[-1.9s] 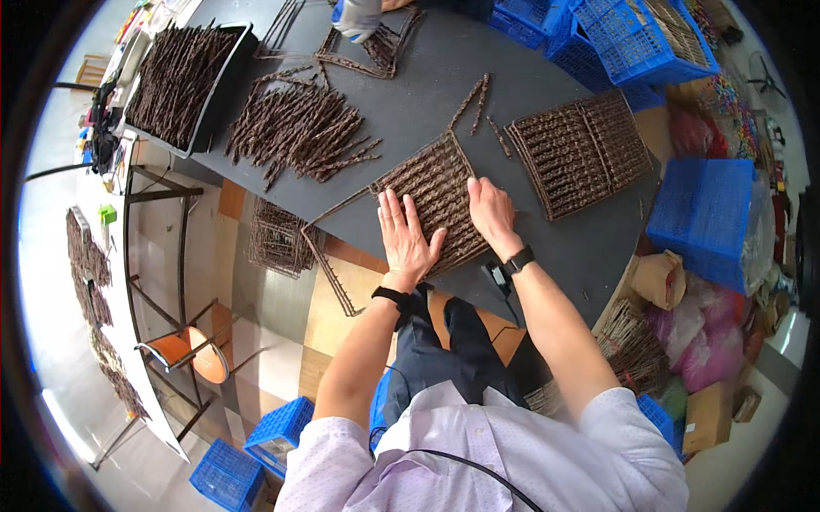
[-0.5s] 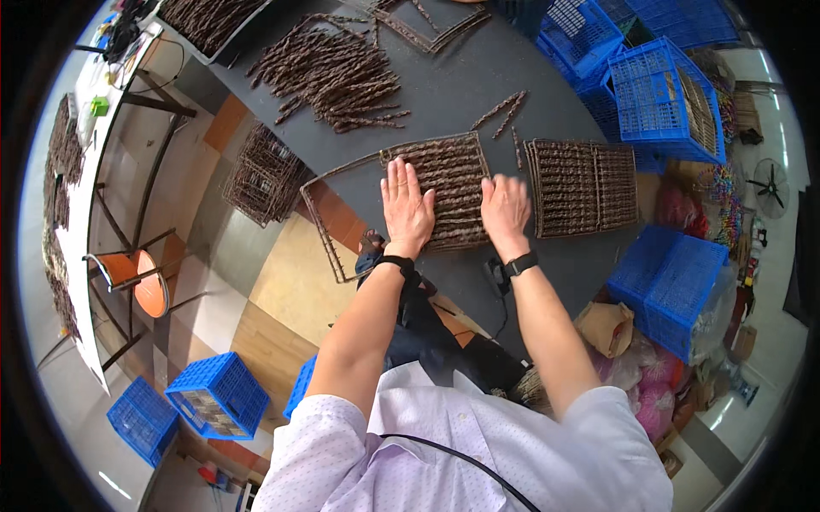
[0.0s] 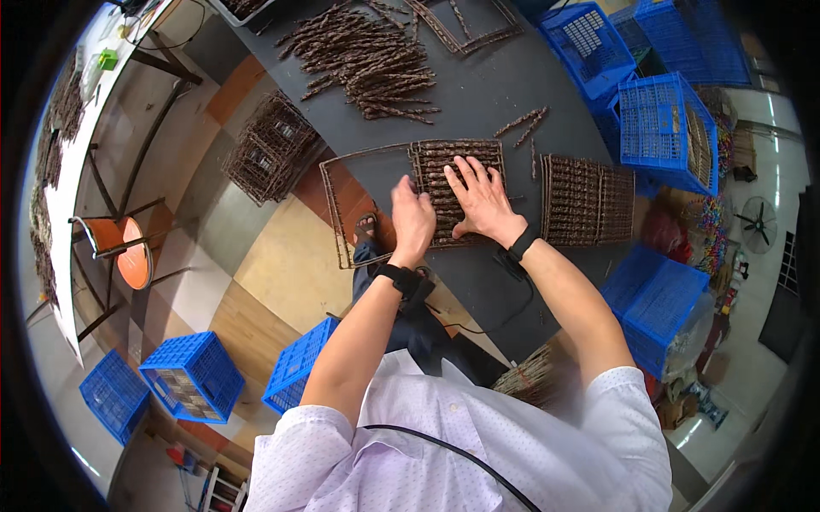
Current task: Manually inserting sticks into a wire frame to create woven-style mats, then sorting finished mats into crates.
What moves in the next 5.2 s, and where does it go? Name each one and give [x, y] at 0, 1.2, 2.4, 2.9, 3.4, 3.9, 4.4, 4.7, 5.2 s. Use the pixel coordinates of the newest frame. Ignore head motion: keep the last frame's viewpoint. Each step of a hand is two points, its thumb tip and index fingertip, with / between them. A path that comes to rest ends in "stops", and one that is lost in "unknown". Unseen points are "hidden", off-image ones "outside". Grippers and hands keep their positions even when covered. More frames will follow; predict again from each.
rectangular brown wire frame: [413, 202] [417, 200] [414, 189] [417, 190] [419, 191] [418, 201] [418, 197] [419, 197] [456, 195]
large handful of brown sticks: hidden [454, 182] [447, 173] [464, 176] [531, 91] [409, 107] [409, 107] [409, 107] hidden
small bunch of brown sticks: hidden hidden hidden hidden [471, 213] [471, 213] [463, 221] [462, 213] [475, 232]
small bunch of brown sticks: hidden hidden hidden hidden [455, 147] [455, 147] [455, 147] [455, 147] [508, 175]
left hand: [422, 194]/[404, 175] [429, 176]/[420, 170] [419, 172]/[412, 166] [420, 175]/[412, 168] [425, 180]/[415, 173] [427, 185]/[416, 180] [426, 185]/[416, 178] [427, 185]/[418, 177] [469, 201]/[463, 186]
right hand: [461, 232]/[450, 168] [462, 184]/[457, 160] [462, 182]/[456, 161] [472, 185]/[470, 158] [510, 105]/[511, 89] [432, 121]/[426, 105] [460, 208]/[461, 208] [481, 219]/[483, 205] [478, 250]/[475, 227]

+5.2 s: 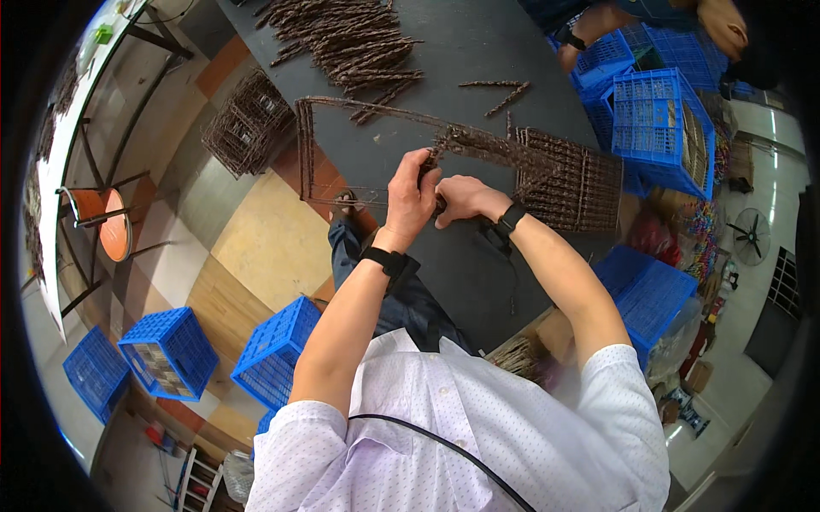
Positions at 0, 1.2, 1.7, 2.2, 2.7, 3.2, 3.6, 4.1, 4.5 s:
rectangular brown wire frame: [416, 160] [342, 133] [313, 121] [243, 162] [256, 163] [256, 196] [276, 182] [349, 165] [375, 169]
small bunch of brown sticks: [439, 204] [389, 194] [406, 121] [384, 112] [413, 79] hidden hidden hidden hidden
small bunch of brown sticks: [477, 143] [387, 66] [319, 81] [262, 100] [296, 104] [281, 123] [290, 117] [404, 111] [427, 107]
left hand: [430, 167]/[424, 150] [347, 105]/[340, 103] [315, 90]/[307, 92] [249, 135]/[245, 132] [279, 136]/[284, 138] [279, 164]/[272, 171] [310, 151]/[310, 154] [366, 159]/[360, 139] [401, 152]/[401, 153]
right hand: [443, 225]/[443, 201] [410, 202]/[405, 177] [400, 122]/[408, 104] [409, 121]/[400, 101] [325, 120]/[318, 96] [291, 117]/[291, 109] [322, 105]/[320, 99] [409, 134]/[414, 106] [445, 123]/[449, 103]

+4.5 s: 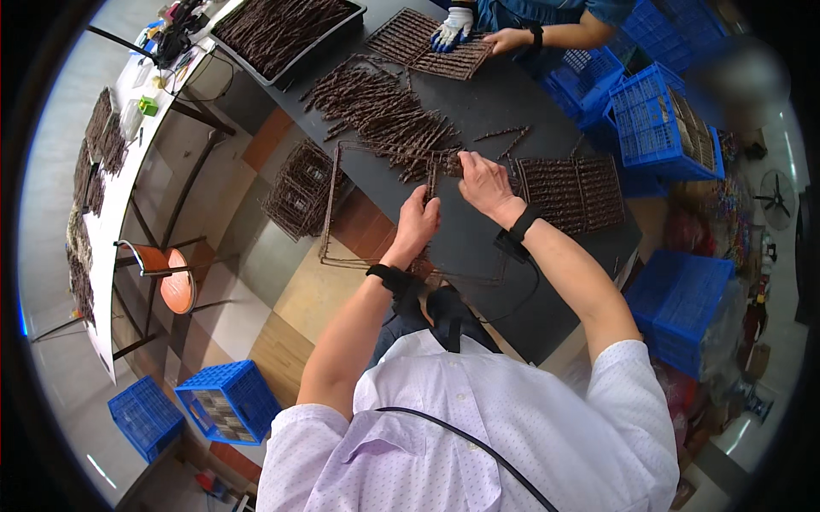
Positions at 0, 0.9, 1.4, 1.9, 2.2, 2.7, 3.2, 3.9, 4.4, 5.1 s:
rectangular brown wire frame: [420, 215] [406, 222] [373, 240] [391, 228] [394, 231] [387, 230] [375, 223] [356, 219] [309, 233] [281, 189]
small bunch of brown sticks: [451, 163] [490, 141] [422, 143] hidden hidden hidden hidden hidden hidden hidden
left hand: [438, 200]/[438, 201] [416, 208]/[410, 198] [381, 224]/[382, 228] [402, 215]/[399, 208] [404, 216]/[398, 207] [400, 222]/[393, 210] [388, 211]/[387, 209] [370, 203]/[371, 206] [307, 223]/[299, 210] [278, 194]/[277, 200]
right hand: [466, 173]/[466, 158] [474, 133]/[473, 138] [428, 139]/[433, 116] [423, 177]/[421, 175] [427, 183]/[426, 180] [426, 193]/[428, 180] [413, 175]/[421, 165] [388, 167]/[386, 165] [333, 136]/[338, 140] [415, 127]/[419, 121]

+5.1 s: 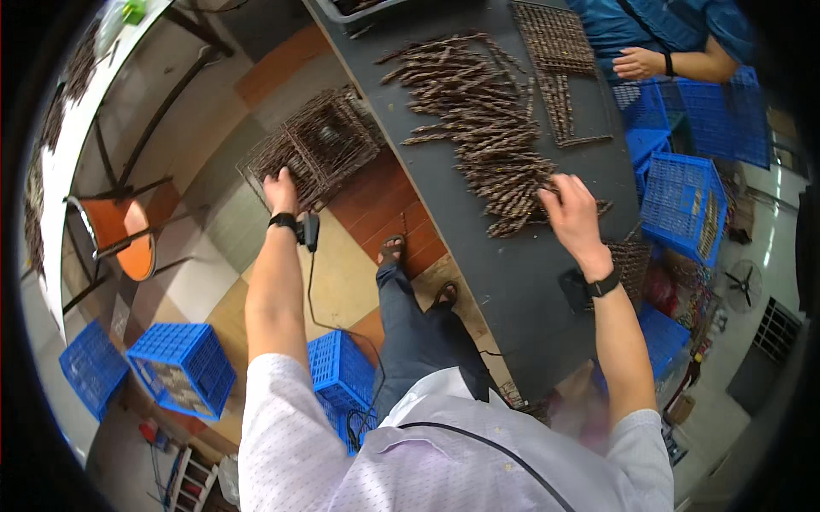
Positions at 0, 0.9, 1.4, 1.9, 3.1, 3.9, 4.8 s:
woven stick mat in wire frame: [625, 269] [602, 263] [599, 285] [560, 321] [546, 322] [564, 325] [564, 325]
bent wire frame piece: hidden hidden hidden hidden [615, 285] [616, 284] [620, 314]
left hand: [287, 168]/[283, 173] [510, 300]/[512, 288] [554, 283]/[537, 263] [541, 323]/[550, 297] [542, 320]/[549, 294] [585, 304]/[604, 282] [571, 328]/[595, 295]
right hand: [543, 190]/[550, 186] [641, 276]/[646, 275] [630, 289]/[625, 280] [584, 326]/[580, 322] [607, 307]/[602, 316] [602, 308]/[598, 309] [605, 327]/[601, 330]

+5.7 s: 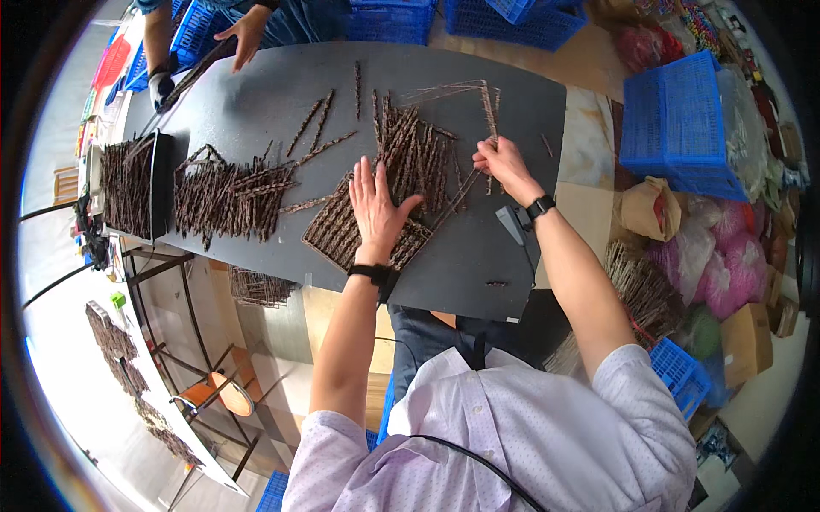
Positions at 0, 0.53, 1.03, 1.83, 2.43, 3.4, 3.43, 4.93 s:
woven stick mat in wire frame: [364, 230] [362, 243] [354, 240] [354, 240] [354, 240] [354, 240] [354, 240] [371, 262]
bent wire frame piece: [488, 113] [541, 144] [537, 159] [281, 297] [224, 291] hidden hidden hidden
left hand: [418, 199]/[381, 162] [401, 243]/[386, 214] [411, 167]/[400, 155] [287, 311]/[271, 298] [225, 297]/[225, 292] [358, 279]/[352, 260] [378, 273]/[372, 252] [343, 231]/[324, 213]
right hand: [481, 143]/[482, 150] [518, 168]/[518, 175] [516, 185]/[516, 191] [345, 293]/[349, 281] [272, 296]/[262, 283] [437, 202]/[403, 200] [438, 205]/[402, 203] [419, 247]/[422, 251]

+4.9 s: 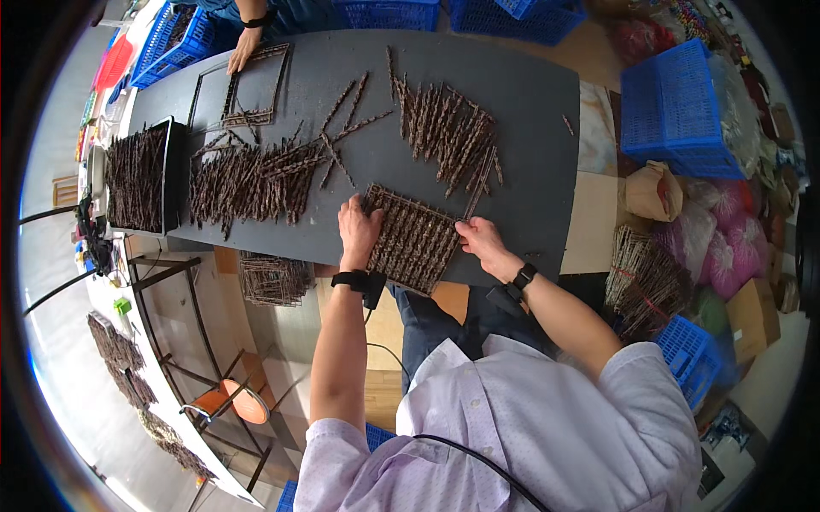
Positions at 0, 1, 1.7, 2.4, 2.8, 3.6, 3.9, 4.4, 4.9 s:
woven stick mat in wire frame: [410, 239] [403, 266] [420, 227] [416, 215] stops
loose pile of twisted brown sticks: [448, 131] [446, 124] [406, 103] stops
left hand: [378, 210]/[356, 194] [385, 310]/[378, 297] [425, 272]/[426, 267] [428, 232]/[388, 213] [420, 223]/[382, 210] [395, 237]/[373, 231] [392, 231]/[385, 227] [383, 225]/[376, 222] [383, 227]/[373, 223]
right hand: [456, 223]/[457, 228] [456, 154]/[490, 135] [447, 186]/[460, 201] [435, 174]/[445, 179] [444, 182]/[456, 185] [448, 254]/[402, 212] [443, 251]/[402, 211] [440, 246]/[411, 214] [435, 244]/[409, 216]

